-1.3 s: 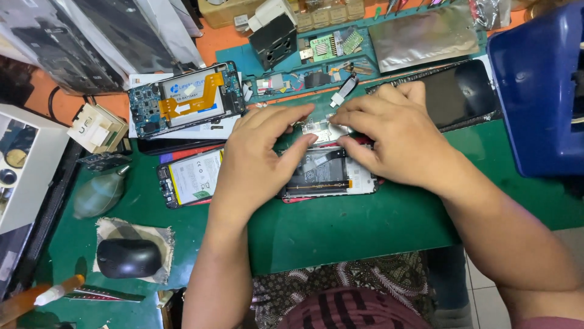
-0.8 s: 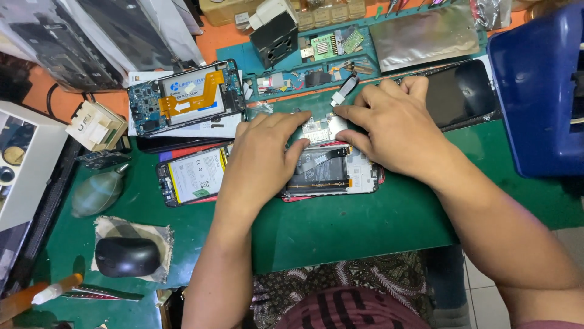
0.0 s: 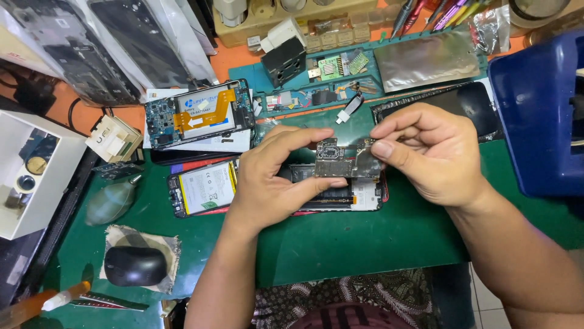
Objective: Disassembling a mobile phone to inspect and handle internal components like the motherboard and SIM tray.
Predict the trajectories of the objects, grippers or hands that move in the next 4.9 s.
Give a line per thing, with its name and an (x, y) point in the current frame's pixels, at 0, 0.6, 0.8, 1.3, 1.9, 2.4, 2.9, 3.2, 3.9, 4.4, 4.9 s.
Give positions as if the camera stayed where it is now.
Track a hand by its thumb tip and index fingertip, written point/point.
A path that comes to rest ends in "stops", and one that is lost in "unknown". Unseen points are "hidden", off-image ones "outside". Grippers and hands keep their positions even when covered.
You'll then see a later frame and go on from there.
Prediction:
left hand: (344, 184)/(328, 132) (336, 182)/(325, 125) (322, 172)/(321, 117) (319, 169)/(319, 119) (317, 168)/(319, 118) (318, 168)/(315, 115) (318, 169)/(318, 120) (317, 170)/(318, 121) (319, 170)/(319, 120) (318, 170)/(317, 123) (319, 172)/(318, 126)
right hand: (375, 148)/(379, 132) (377, 163)/(380, 145) (369, 181)/(383, 162) (363, 187)/(379, 172) (361, 186)/(377, 173) stops

